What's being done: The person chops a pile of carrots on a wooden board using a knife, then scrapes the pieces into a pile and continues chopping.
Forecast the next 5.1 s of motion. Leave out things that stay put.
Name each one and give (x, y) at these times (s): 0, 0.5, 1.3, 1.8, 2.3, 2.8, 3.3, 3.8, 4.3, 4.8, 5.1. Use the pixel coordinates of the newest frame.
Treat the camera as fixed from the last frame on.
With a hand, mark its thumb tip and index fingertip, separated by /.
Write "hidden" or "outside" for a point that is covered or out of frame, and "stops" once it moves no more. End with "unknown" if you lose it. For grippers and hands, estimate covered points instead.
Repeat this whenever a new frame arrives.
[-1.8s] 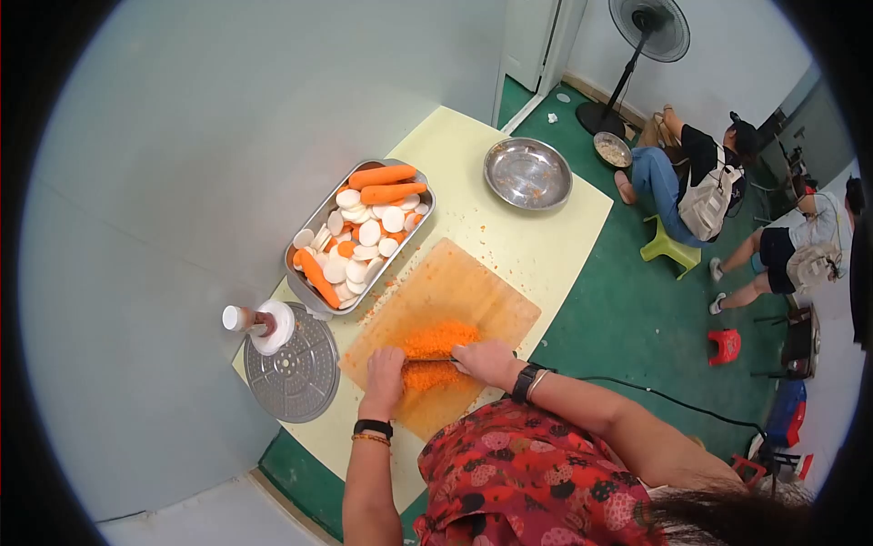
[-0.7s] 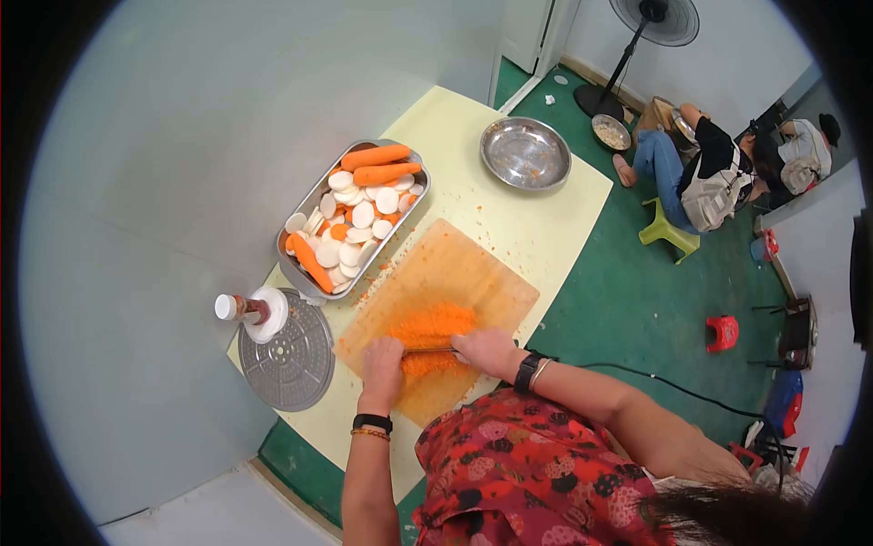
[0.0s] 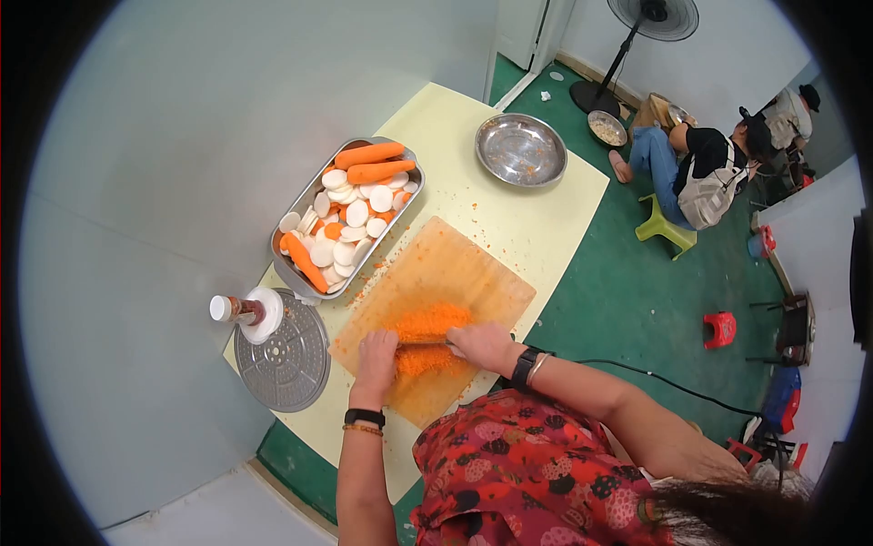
kitchen knife with black handle: (430, 343) (434, 354) (433, 350) (431, 347) (430, 346) (428, 339) (447, 357) (450, 353) (438, 345) stops
left hand: (390, 349)/(394, 345) (389, 360)/(393, 356) (392, 363)/(397, 359) (392, 356)/(396, 351) (390, 353)/(394, 349) (387, 347)/(392, 343) (408, 367)/(409, 365) (419, 370)/(419, 369) (403, 359)/(402, 359) (408, 358)/(409, 356) (407, 357)/(409, 355)
right hand: (454, 346)/(461, 342) (459, 358)/(466, 351) (458, 354)/(464, 348) (455, 350)/(461, 342) (453, 347)/(459, 341) (454, 342)/(461, 336) (473, 355)/(478, 346) (472, 352)/(478, 340) (464, 340)/(468, 332) stops

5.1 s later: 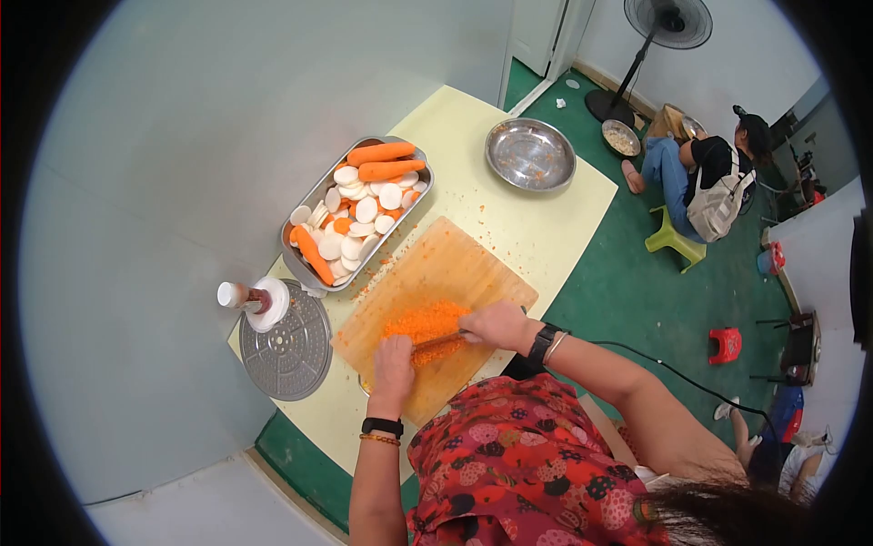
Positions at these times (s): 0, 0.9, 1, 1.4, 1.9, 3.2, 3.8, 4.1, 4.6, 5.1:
kitchen knife with black handle: (443, 339) (459, 352) (461, 355) (451, 342) (448, 340) (454, 374) (443, 345) (443, 346) (444, 362) (441, 351)
left hand: (407, 352)/(409, 350) (428, 368)/(427, 368) (430, 370)/(429, 370) (418, 356)/(417, 355) (414, 354)/(416, 352) (421, 388)/(420, 387) (408, 358)/(409, 356) (406, 359)/(408, 356) (408, 377)/(408, 374) (412, 363)/(408, 362)
right hand: (468, 338)/(473, 328) (484, 351)/(491, 342) (483, 353)/(490, 344) (473, 341)/(479, 331) (470, 340)/(476, 331) (476, 376)/(480, 364) (466, 347)/(471, 336) (467, 349)/(472, 339) (469, 363)/(475, 354) (463, 351)/(467, 343)

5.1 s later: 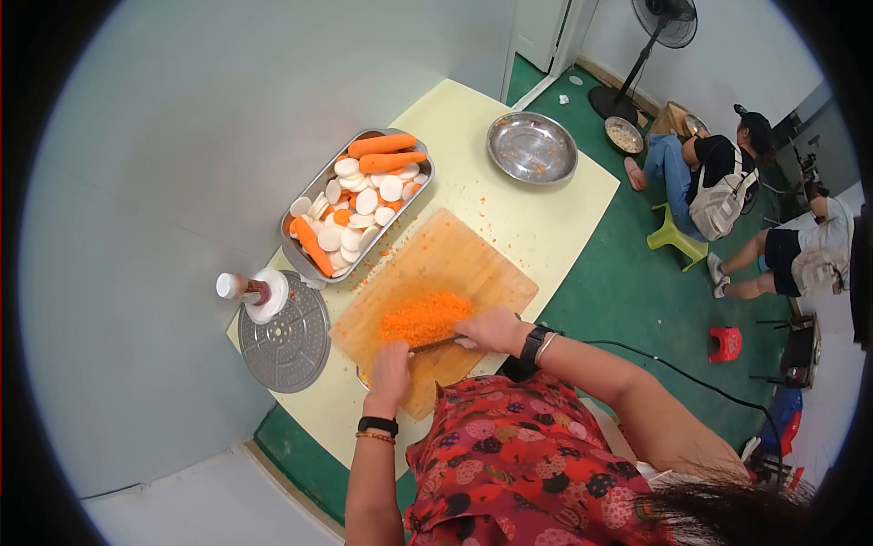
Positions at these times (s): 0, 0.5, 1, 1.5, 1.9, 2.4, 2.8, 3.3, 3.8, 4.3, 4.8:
kitchen knife with black handle: (439, 343) (438, 336) (438, 337) (438, 333) (438, 338) (437, 339) (430, 328) (420, 327) (418, 325) (410, 330) (410, 333)
left hand: (410, 355)/(405, 354) (401, 348)/(403, 346) (400, 347)/(402, 344) (401, 344)/(403, 341) (400, 349)/(402, 347) (405, 351)/(403, 343) (395, 363)/(362, 351) (421, 378)/(380, 359) (428, 374)/(382, 352) unknown
right hand: (461, 343)/(466, 335) (465, 338)/(468, 328) (463, 337)/(468, 328) (462, 335)/(466, 328) (463, 340)/(468, 331) (460, 343)/(467, 333) (455, 341)/(469, 334) (451, 343)/(462, 338) (446, 341)/(457, 338) (440, 344)/(450, 341) (435, 345)/(446, 341)

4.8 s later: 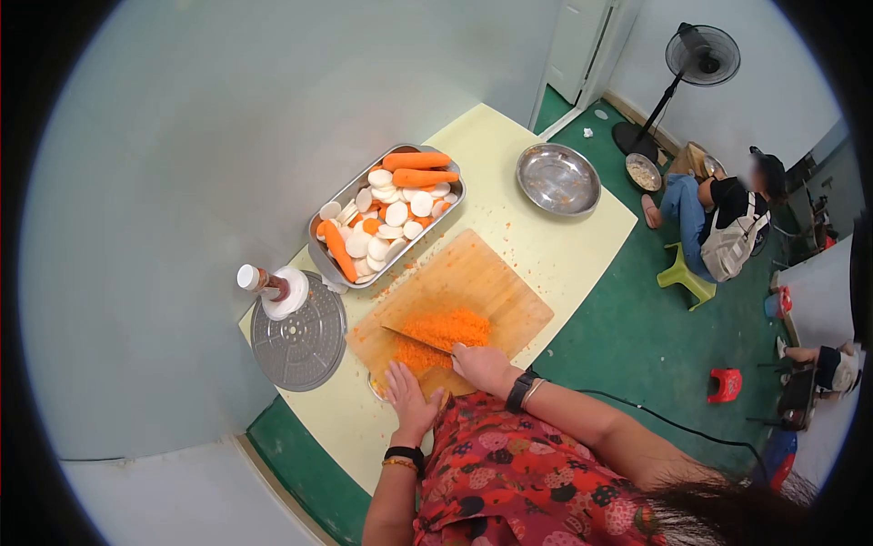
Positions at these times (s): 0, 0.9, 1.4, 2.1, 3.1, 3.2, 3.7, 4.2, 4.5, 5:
right hand: (452, 359)/(463, 356) (451, 366)/(461, 363) (459, 361)/(466, 359) (461, 358)/(471, 357) (468, 360)/(478, 359) (472, 363)/(482, 360) (465, 360)/(471, 353) (454, 363)/(455, 355) stops

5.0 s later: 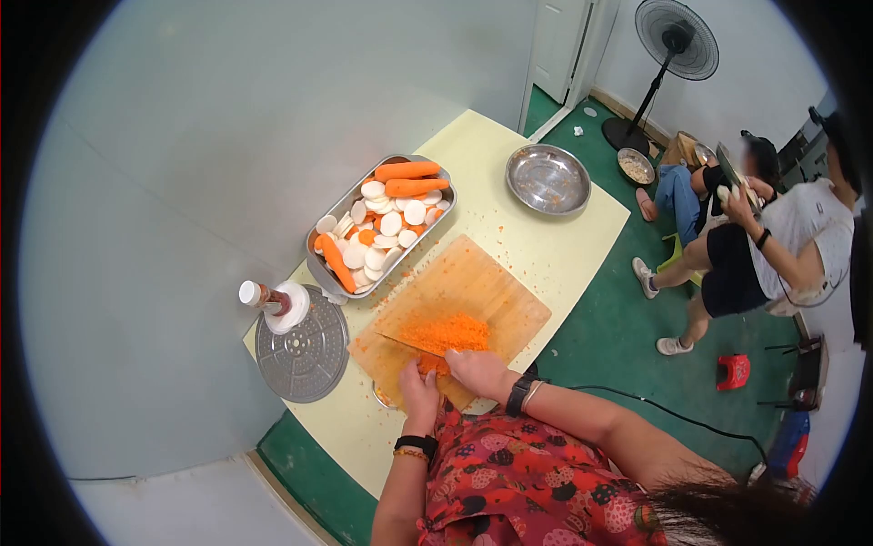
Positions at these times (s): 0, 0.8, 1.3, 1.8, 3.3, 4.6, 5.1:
kitchen knife with black handle: (423, 349) (426, 346) (418, 352) (419, 355) (425, 339) (446, 329) (447, 337)
left hand: (433, 373)/(418, 359) (431, 369)/(418, 357) (429, 377)/(416, 367) (411, 374)/(407, 374) (400, 371)/(403, 377) (466, 384)/(453, 353) (456, 374)/(443, 342)
right hand: (454, 368)/(458, 362) (456, 365)/(461, 360) (450, 372)/(455, 364) (452, 372)/(455, 365) (457, 361)/(461, 355) (467, 349)/(471, 356) (471, 356)/(478, 365)

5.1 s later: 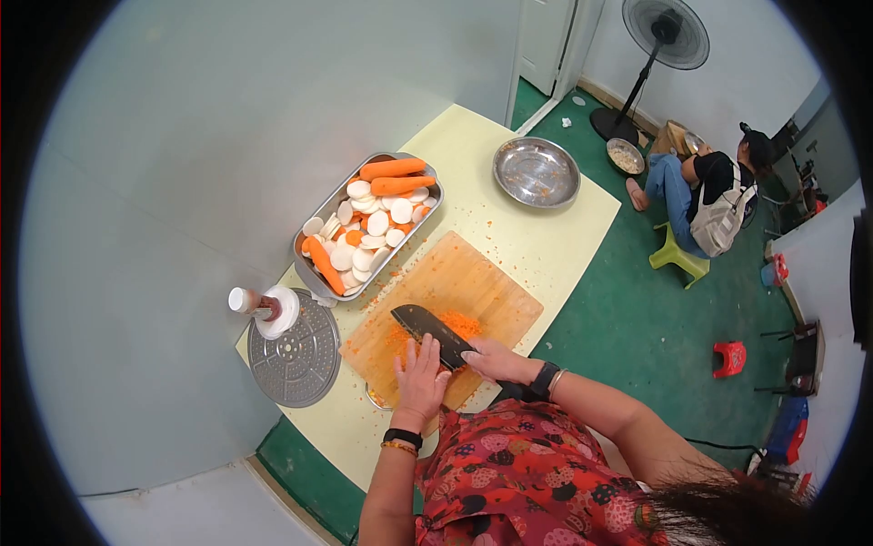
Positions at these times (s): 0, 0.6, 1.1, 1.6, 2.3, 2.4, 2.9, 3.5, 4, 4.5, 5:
kitchen knife with black handle: (438, 337) (449, 340) (422, 323) (451, 292) (441, 298) (429, 300) (410, 329) (437, 334) (425, 327) (427, 336) (423, 346)
left hand: (449, 373)/(435, 342) (372, 336)/(389, 319) (374, 339)/(416, 320) (403, 339)/(415, 335) (402, 373)/(394, 364) (402, 374)/(394, 364) (386, 377)/(370, 370) (403, 371)/(392, 361) (412, 369)/(402, 356) (411, 385)/(402, 372) (411, 386)/(406, 375)
right hand: (464, 355)/(471, 364) (477, 353)/(487, 366) (443, 331)/(443, 346) (466, 310)/(468, 320) (464, 300)/(471, 305) (450, 300)/(457, 298) (431, 313)/(435, 307) (476, 314)/(474, 310) (460, 362)/(453, 341) (456, 367)/(450, 341) (453, 374)/(443, 346)

